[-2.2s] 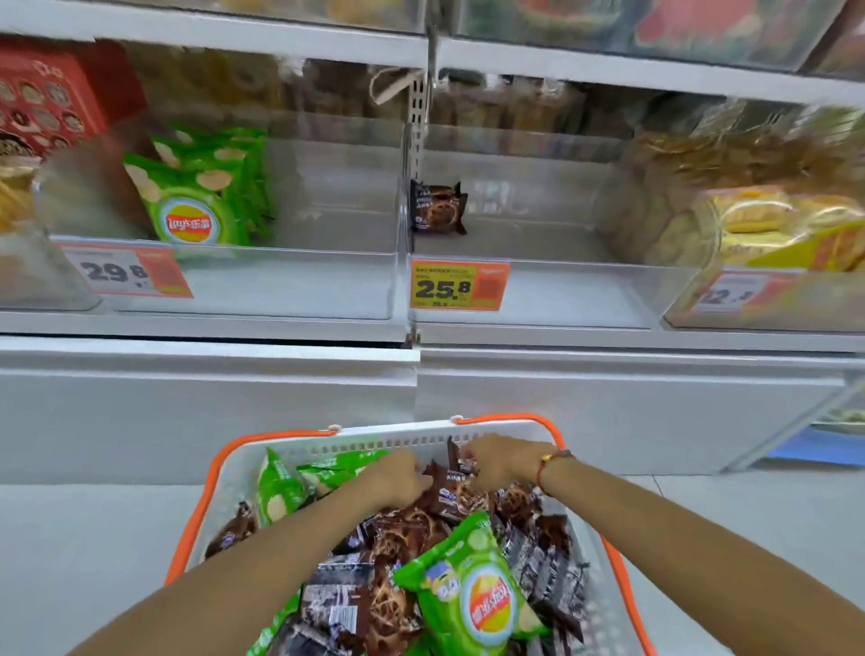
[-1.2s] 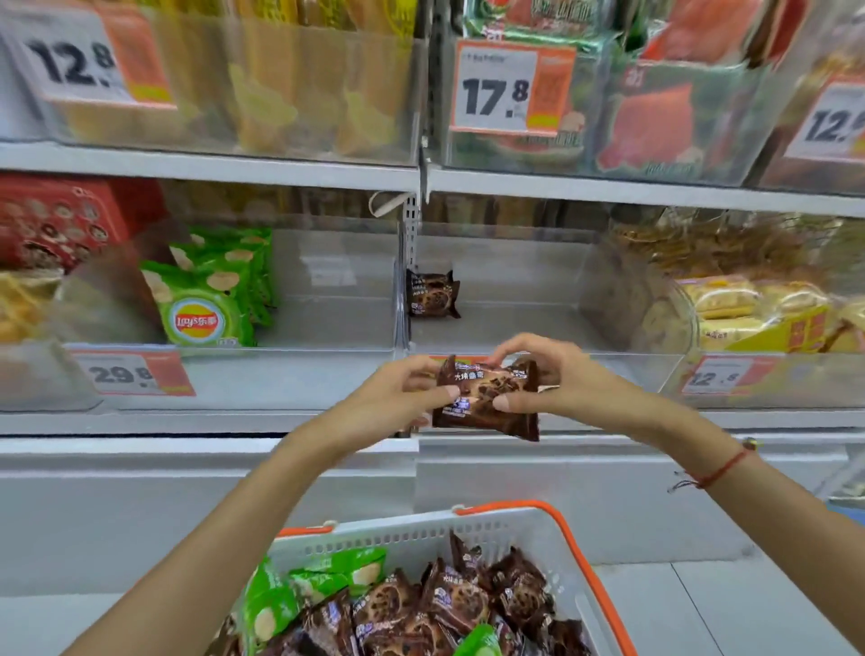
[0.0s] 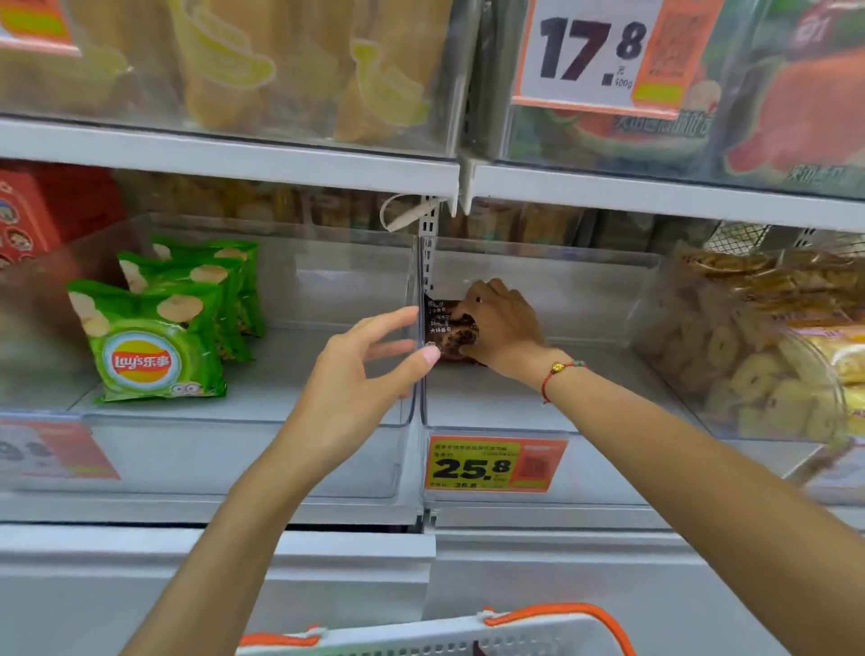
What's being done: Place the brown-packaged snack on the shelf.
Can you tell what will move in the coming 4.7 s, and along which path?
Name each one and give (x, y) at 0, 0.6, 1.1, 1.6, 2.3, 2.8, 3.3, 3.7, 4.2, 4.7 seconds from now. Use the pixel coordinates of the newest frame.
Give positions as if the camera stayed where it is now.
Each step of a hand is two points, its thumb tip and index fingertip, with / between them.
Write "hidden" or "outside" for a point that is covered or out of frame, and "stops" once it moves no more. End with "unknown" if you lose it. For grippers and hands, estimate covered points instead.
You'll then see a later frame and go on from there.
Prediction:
brown cookie snack packet: hidden hidden outside outside outside (556, 474) (491, 350) (459, 348) (456, 346) (462, 352)
left hand: (437, 348)/(426, 299) (436, 349)/(424, 300) (451, 384)/(423, 357) outside outside (517, 465)/(529, 426) (443, 383)/(431, 305) stops
right hand: (457, 341)/(451, 308) (447, 346)/(443, 309) (525, 439)/(517, 414) outside outside (568, 485)/(546, 433) (490, 353)/(485, 323) (460, 345)/(460, 320) (457, 344)/(446, 326) (494, 356)/(468, 329)

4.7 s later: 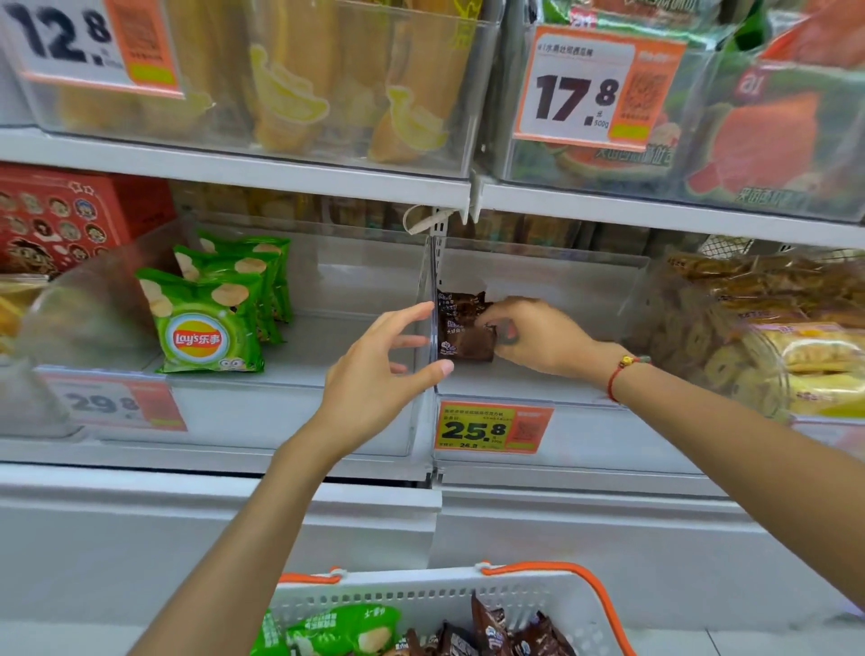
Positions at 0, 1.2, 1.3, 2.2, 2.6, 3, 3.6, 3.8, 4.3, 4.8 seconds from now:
brown cookie snack packet: hidden hidden outside (494, 483) (531, 321) (467, 350) (461, 347) (460, 347) (466, 355) (466, 355)
left hand: (452, 360)/(440, 299) outside outside (473, 484)/(487, 468) (455, 372)/(431, 313) (464, 385)/(438, 312) (471, 400)/(440, 312) (470, 399)/(439, 310) (483, 425)/(469, 401) outside/(435, 650)
right hand: (495, 343)/(473, 319) outside/(485, 625) outside/(471, 640) (497, 508)/(491, 461) (528, 325)/(533, 300) (471, 353)/(478, 325) (460, 344)/(449, 321) (461, 347)/(451, 321) (521, 437)/(524, 424) outside/(482, 652)

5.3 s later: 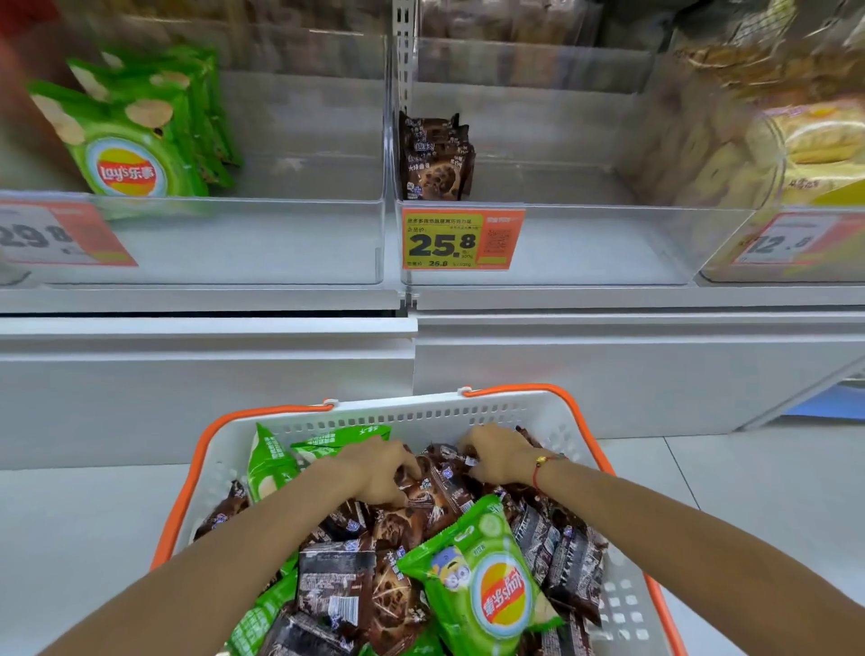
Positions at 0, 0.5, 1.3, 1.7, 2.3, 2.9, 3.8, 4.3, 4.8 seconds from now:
brown cookie snack packet: (447, 468) (496, 380) (501, 121) (438, 187) stops
brown cookie snack packet: hidden hidden hidden hidden hidden (407, 454) (407, 478) (431, 407) (433, 233)
left hand: (409, 496)/(421, 466) (472, 374)/(468, 372) (406, 187)/(378, 119) (412, 180)/(392, 122) (413, 183)/(393, 126) (411, 185)/(389, 124) (388, 524)/(397, 489) (413, 394)/(416, 373) (422, 231)/(428, 221)
right hand: (471, 464)/(463, 452) (522, 372)/(491, 376) (490, 131)/(506, 98) (431, 199)/(439, 163) (429, 186)/(426, 147) (454, 168)/(452, 129) (430, 501)/(419, 472) (449, 403)/(449, 377) (439, 238)/(431, 191)

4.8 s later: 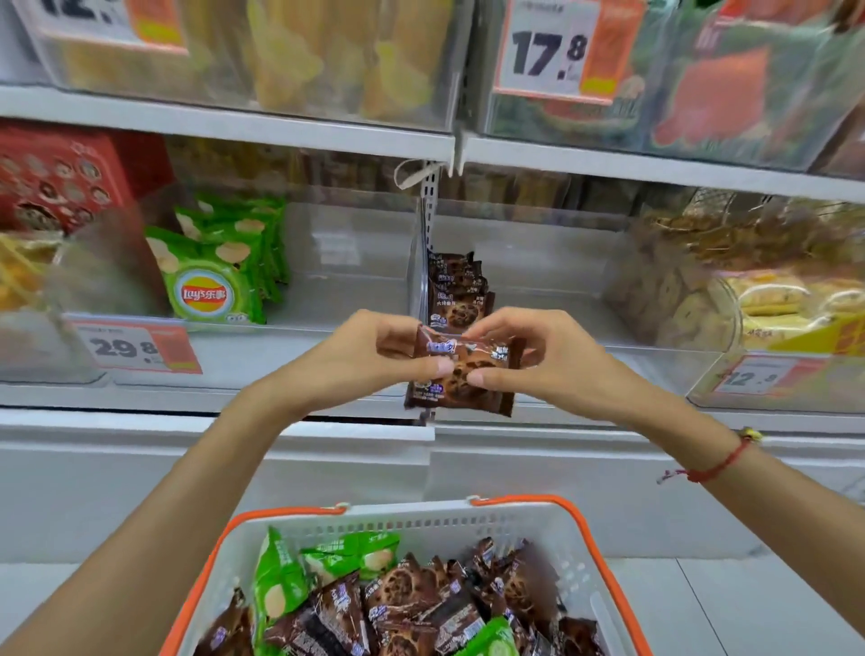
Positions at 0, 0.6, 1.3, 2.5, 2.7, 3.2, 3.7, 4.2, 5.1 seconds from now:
brown cookie snack packet: (464, 375) (466, 319) (456, 322) (463, 317) (463, 317) (463, 317) (463, 317) hidden hidden
brown cookie snack packet: (400, 587) (400, 587) (400, 587) (399, 587) (389, 593) (439, 576) (481, 388) (480, 311) (465, 318)
left hand: (451, 367)/(455, 358) (443, 336)/(430, 272) (445, 334)/(427, 276) (353, 610)/(362, 589) (363, 596)/(374, 574) (397, 572)/(389, 561) (449, 369)/(454, 357) (438, 325)/(428, 268) (436, 345)/(422, 273)
right hand: (466, 374)/(460, 336) (466, 321)/(467, 301) (450, 315)/(452, 294) (410, 585)/(419, 575) (390, 587)/(398, 568) (447, 573)/(440, 540) (484, 390)/(476, 364) (476, 313)/(473, 296) (472, 312)/(456, 286)

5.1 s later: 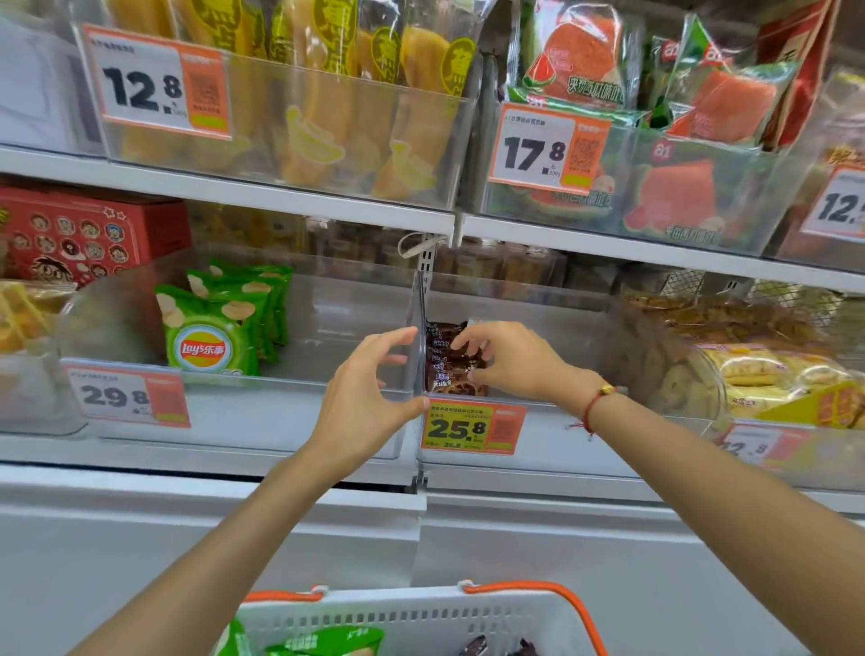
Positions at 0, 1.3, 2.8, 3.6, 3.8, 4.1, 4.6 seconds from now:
brown cookie snack packet: hidden outside (470, 381) (462, 384) stops
left hand: (432, 401)/(422, 331) outside (434, 389)/(420, 341) (417, 401)/(413, 368) (433, 523)/(427, 509) outside outside
right hand: (468, 373)/(452, 348) outside (471, 374)/(463, 368) (486, 394)/(480, 391) (476, 534)/(466, 536) outside outside

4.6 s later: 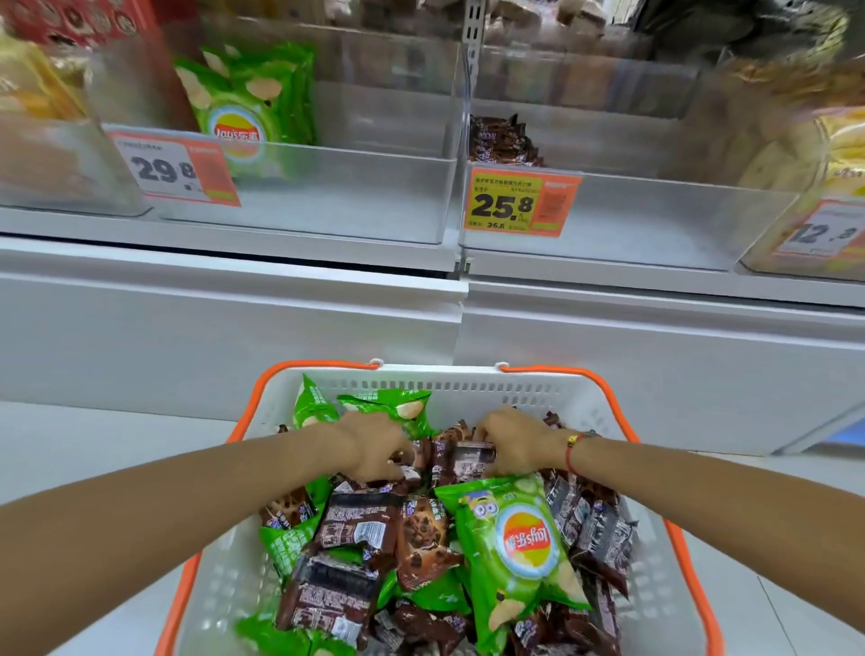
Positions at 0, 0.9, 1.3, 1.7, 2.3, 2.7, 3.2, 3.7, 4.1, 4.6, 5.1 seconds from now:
brown cookie snack packet: (459, 459) (512, 275) (553, 64) (535, 155) (518, 163) (510, 165) (510, 165) (510, 165) (510, 165) hidden hidden
brown cookie snack packet: hidden (464, 453) (464, 453) (464, 453) (464, 453) (464, 453) (459, 462) (486, 420) (557, 153) (530, 154) (520, 149)
left hand: (406, 467)/(414, 456) (521, 291)/(512, 295) (550, 54)/(549, 81) (528, 139)/(526, 129) (514, 132)/(515, 135) (476, 295)/(481, 297) (434, 466)/(438, 439) (473, 408)/(468, 394) (537, 162)/(531, 160) (518, 151)/(509, 142) (516, 130)/(526, 133)
right hand: (481, 470)/(479, 443) (526, 257)/(514, 265) (569, 74)/(569, 57) (553, 139)/(550, 141) (540, 158)/(544, 151) (541, 319)/(533, 318) (476, 467)/(468, 428) (495, 416)/(488, 408) (573, 165)/(562, 137) (546, 144)/(540, 143) (551, 150)/(536, 143)

